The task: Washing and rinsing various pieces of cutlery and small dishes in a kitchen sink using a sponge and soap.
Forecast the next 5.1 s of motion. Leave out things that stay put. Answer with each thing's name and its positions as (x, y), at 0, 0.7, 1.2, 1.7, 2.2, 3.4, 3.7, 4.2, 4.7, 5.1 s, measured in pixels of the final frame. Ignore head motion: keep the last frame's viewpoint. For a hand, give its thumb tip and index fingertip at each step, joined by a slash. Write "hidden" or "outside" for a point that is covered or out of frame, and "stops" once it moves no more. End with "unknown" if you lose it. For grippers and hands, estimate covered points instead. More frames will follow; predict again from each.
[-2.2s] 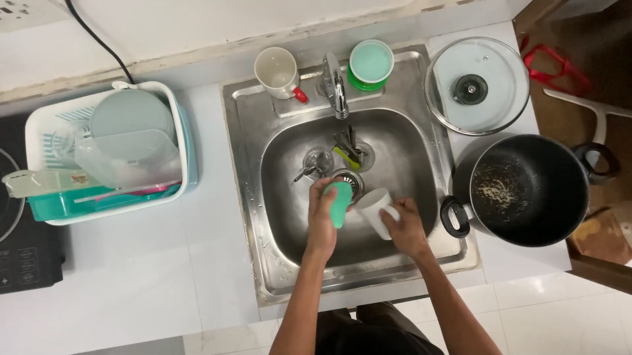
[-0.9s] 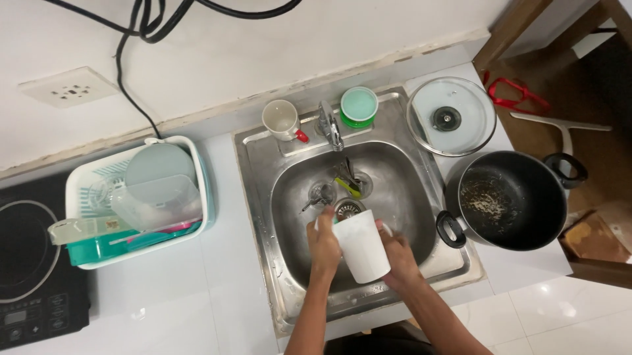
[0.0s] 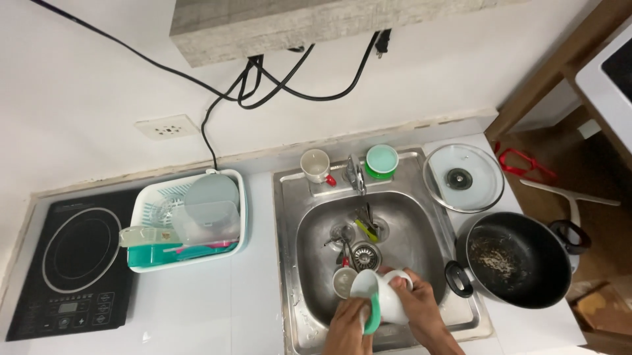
white mug: (381, 297) (377, 275) (367, 260) (363, 267) (376, 217) (395, 257) (395, 265) (398, 276) (392, 264) (383, 269)
left hand: (374, 320)/(375, 313) (380, 301)/(393, 278) (372, 265)/(357, 262) (376, 268)/(366, 257) (389, 232)/(381, 228) (396, 290)/(397, 277) (402, 293)/(404, 276) (406, 304)/(414, 284) (393, 291)/(393, 281) (390, 298)/(385, 287)
right hand: (392, 276)/(382, 274) (362, 242)/(366, 259) (388, 214)/(371, 222) (351, 191)/(354, 179) (356, 188)/(344, 182) (393, 238)/(393, 242) (392, 242)/(388, 249) (384, 252)/(390, 263) (383, 238)/(383, 247) (378, 245)/(379, 247)

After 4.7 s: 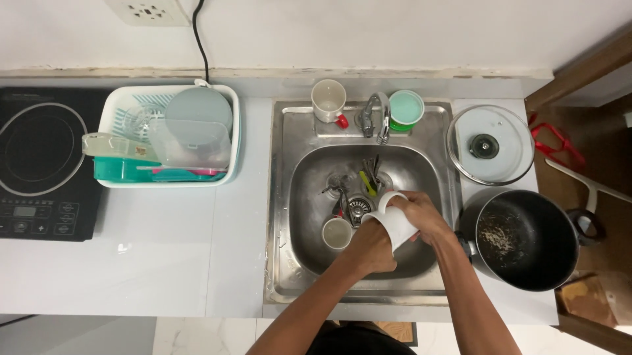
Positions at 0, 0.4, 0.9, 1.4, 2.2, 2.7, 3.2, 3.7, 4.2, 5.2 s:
white mug: (393, 225) (383, 228) (380, 228) (394, 222) (388, 232) (382, 225) (380, 225) (380, 223) (392, 227) (394, 294)
green sponge: hidden hidden hidden (382, 217) (388, 210) (377, 230) (389, 230) (396, 235) (360, 239) (356, 305)
left hand: (389, 252)/(391, 242) (383, 258)/(380, 246) (363, 246)/(366, 245) (384, 238)/(378, 212) (390, 217)/(398, 207) (370, 249)/(385, 232) (385, 254)/(394, 234) (395, 257)/(405, 239) (364, 241)/(363, 224) (363, 278)/(379, 270)
right hand: (389, 196)/(386, 205) (383, 203)/(382, 204) (387, 211)/(386, 218) (411, 224)/(403, 223) (383, 231)/(381, 224) (385, 238)/(388, 227) (422, 230)/(395, 231) (430, 240)/(391, 227) (405, 233)/(397, 234) (406, 294)/(417, 300)

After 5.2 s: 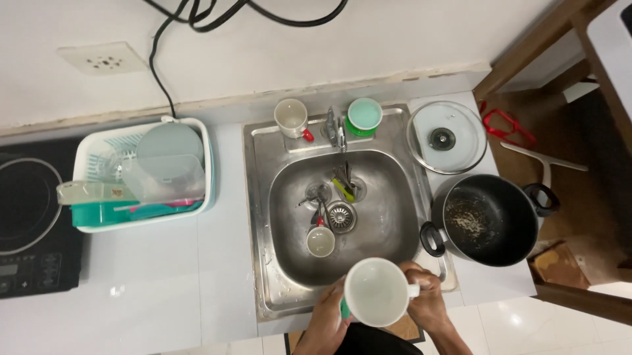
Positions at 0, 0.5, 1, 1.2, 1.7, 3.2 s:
white mug: (377, 292) (351, 280) (348, 271) (344, 263) (342, 233) (372, 237)
green sponge: (345, 309) (312, 271) hidden hidden hidden (311, 246)
left hand: (347, 281)/(362, 271) (308, 269)/(305, 269) (345, 310)/(344, 286) (351, 304)/(358, 277) (348, 256)/(347, 254) (323, 260)/(316, 249)
right hand: (388, 290)/(399, 294) (375, 285)/(383, 286) (390, 277)/(371, 285) (384, 270)/(361, 276) (369, 239)/(368, 248) (384, 240)/(392, 241)

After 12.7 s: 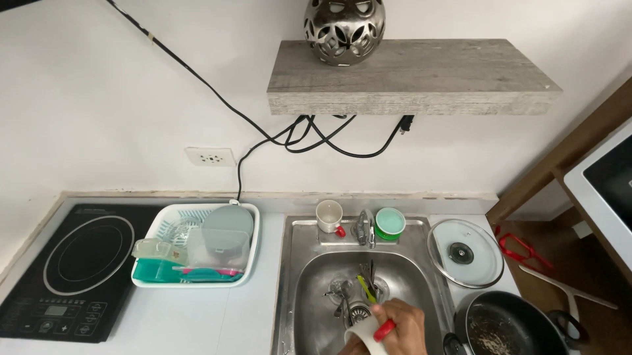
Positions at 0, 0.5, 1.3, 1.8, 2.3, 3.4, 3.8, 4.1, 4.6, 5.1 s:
green sponge: hidden (362, 317) (365, 302) (370, 337) outside (386, 299) (331, 314) (312, 334) (339, 346) (357, 352)
cream mug with red handle: (368, 335) (368, 317) (384, 315) (391, 317) (388, 330) (404, 318) (410, 312) (403, 314) (397, 318) (397, 312)
right hand: (371, 308)/(385, 328) (392, 288)/(387, 299) (404, 298)/(398, 324) (417, 289)/(403, 308) (424, 309)/(410, 324) (410, 325)/(409, 334) (415, 323)/(405, 343) (409, 323)/(399, 338) (400, 322)/(406, 338) (388, 323)/(398, 312)

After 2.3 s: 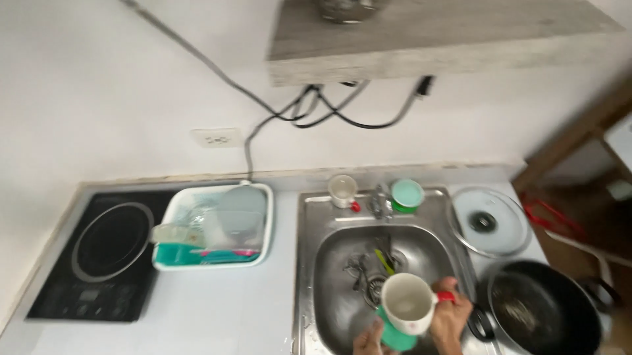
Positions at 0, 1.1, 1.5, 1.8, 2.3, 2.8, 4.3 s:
green sponge: (395, 335) (405, 272) (350, 290) (332, 308) (360, 318) (377, 323) (364, 257)
cream mug with red handle: (408, 303) (423, 289) (430, 283) (422, 285) (416, 289) stops
metal spoon: hidden (370, 281) (370, 281) (370, 281) (366, 282) (366, 288) (395, 282)
left hand: (375, 319)/(381, 321) (412, 275)/(404, 274) (356, 286)/(351, 298) (341, 311)/(328, 290) (369, 302)/(354, 292) (378, 294)/(382, 297) (346, 234)/(356, 256)
right hand: (444, 281)/(430, 296) (430, 296)/(429, 304) (435, 294)/(425, 312) (428, 294)/(418, 308) (420, 293)/(426, 308) (407, 296)/(418, 284) (394, 299)/(387, 304)

